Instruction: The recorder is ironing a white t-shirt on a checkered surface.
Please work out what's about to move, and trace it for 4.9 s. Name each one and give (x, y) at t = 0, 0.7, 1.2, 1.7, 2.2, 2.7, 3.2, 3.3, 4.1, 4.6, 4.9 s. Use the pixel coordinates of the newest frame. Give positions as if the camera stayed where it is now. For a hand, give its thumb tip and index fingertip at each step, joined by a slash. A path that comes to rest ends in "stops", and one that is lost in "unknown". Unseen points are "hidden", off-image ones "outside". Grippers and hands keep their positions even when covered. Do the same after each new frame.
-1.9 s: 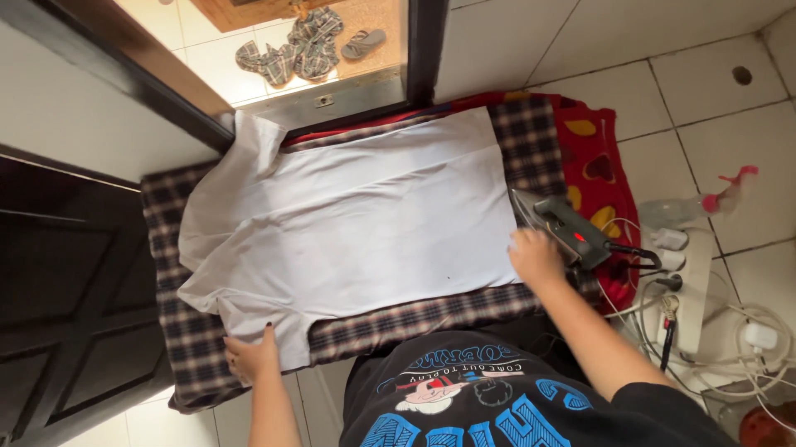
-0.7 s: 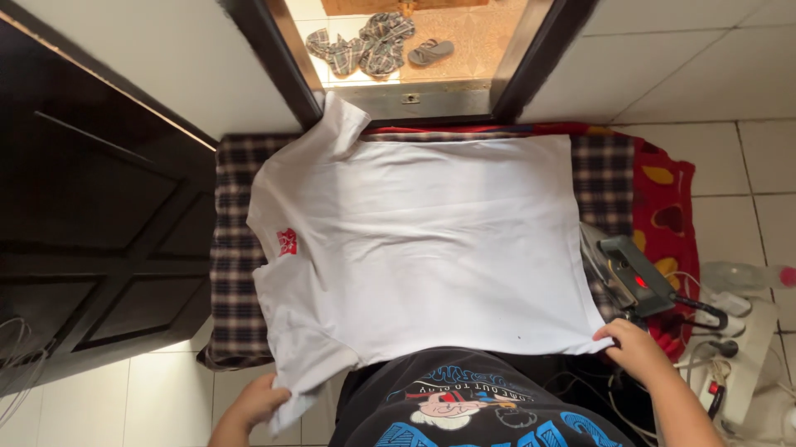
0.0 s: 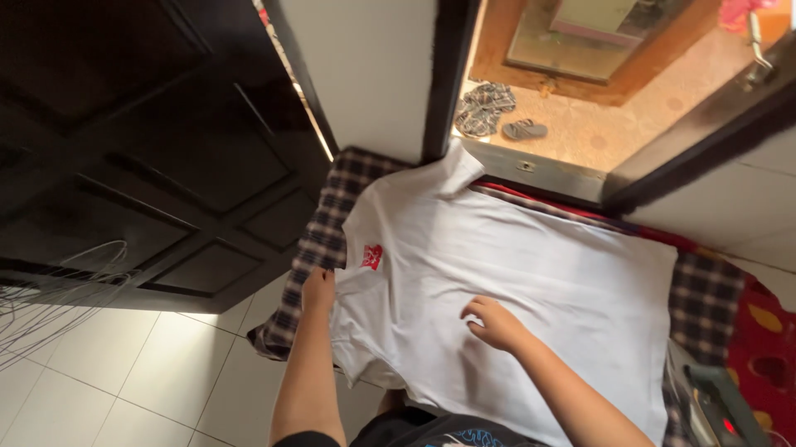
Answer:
white t-shirt: (498, 292) (494, 304) (482, 293) (485, 291) (482, 306) (484, 303) (487, 309) (487, 309) (469, 296) (487, 274) (485, 278)
left hand: (332, 273)/(325, 274) (372, 320)/(369, 290) (350, 357)/(341, 356) (351, 318)/(349, 308) (334, 349)/(318, 341) (347, 343)/(338, 337) (349, 344)/(343, 337) (351, 341)/(346, 335) (334, 347)/(331, 344) (362, 264)/(369, 256) (342, 310)/(319, 297)
right hand: (470, 326)/(464, 319) (516, 364)/(527, 334) (607, 432)/(633, 433) (633, 409)/(632, 411) (604, 405)/(616, 388) (424, 395)/(404, 375) (417, 362)/(420, 325) (424, 408)/(409, 393) (627, 434)/(626, 427) (650, 358)/(669, 345) (624, 405)/(641, 402)

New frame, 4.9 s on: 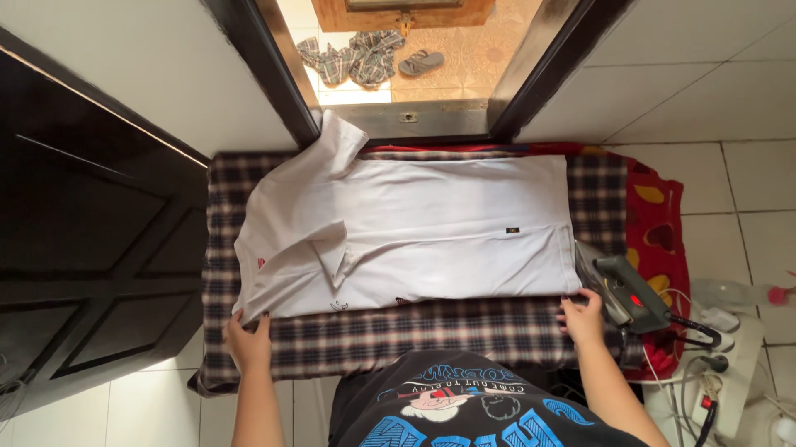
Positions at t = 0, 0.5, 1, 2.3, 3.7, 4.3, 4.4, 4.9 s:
gray-green clothes iron: (624, 293) (624, 293) (624, 293) (624, 293) (457, 290) (433, 285) (412, 287) (407, 279)
left hand: (268, 315)/(240, 310) (249, 308)/(238, 305) (246, 311)/(227, 296) (392, 329)/(399, 301) (313, 310)/(314, 312) (299, 307)/(301, 309) stops
right hand: (562, 301)/(576, 293) (565, 284)/(569, 284) (573, 286)/(589, 282) (560, 268)/(566, 236) (438, 310)/(444, 295) (415, 303)/(417, 288) (396, 301)/(402, 287) (386, 287)/(395, 277)

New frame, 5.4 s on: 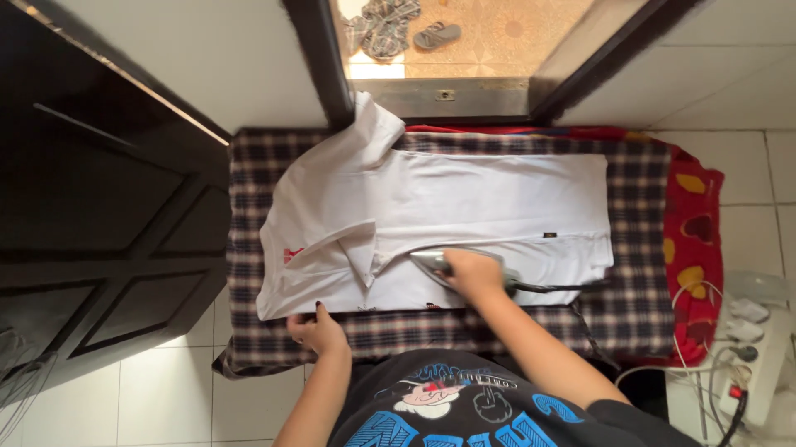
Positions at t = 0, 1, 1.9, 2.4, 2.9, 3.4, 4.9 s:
gray-green clothes iron: (464, 269) (582, 263) (569, 266) (553, 281) (597, 276) (595, 290) (544, 302)
left hand: (326, 303)/(308, 306) (458, 281)/(454, 247) (464, 289)/(467, 257) (488, 276)/(492, 248) (487, 277)/(491, 247) (484, 260)/(481, 232) (448, 250)/(451, 236)
right hand: (439, 270)/(449, 260) (590, 254)/(611, 256) (576, 252)/(593, 251) (558, 279)/(573, 269) (608, 270)/(628, 267) (608, 280)/(625, 276) (532, 313)/(530, 305)

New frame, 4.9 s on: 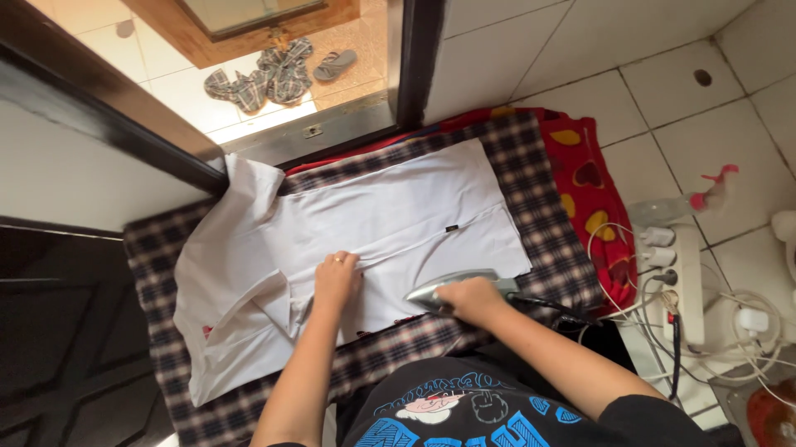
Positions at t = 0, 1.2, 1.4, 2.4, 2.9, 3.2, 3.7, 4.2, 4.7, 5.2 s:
white t-shirt: (348, 255) (345, 253) (350, 248) (345, 247) (336, 253) (332, 254) (341, 275) (349, 285) (352, 275) (328, 284)
gray-green clothes iron: (460, 292) (553, 224) stops
left hand: (359, 273)/(357, 259) (258, 291)/(252, 285) (238, 278)/(234, 279) (200, 284)/(196, 284) (283, 243)/(274, 219) (240, 217)/(205, 198) (213, 282)/(204, 270) (245, 323)/(230, 310) (236, 313)/(234, 308) (221, 342)/(220, 335)
right hand: (446, 307)/(442, 300) (305, 303)/(291, 292) (308, 261)/(312, 265) (333, 272)/(324, 245) (380, 210)/(372, 186) (420, 172)/(413, 153) (459, 199)/(457, 198) (426, 235)/(421, 230) (303, 283)/(301, 275) (307, 309)/(290, 304)

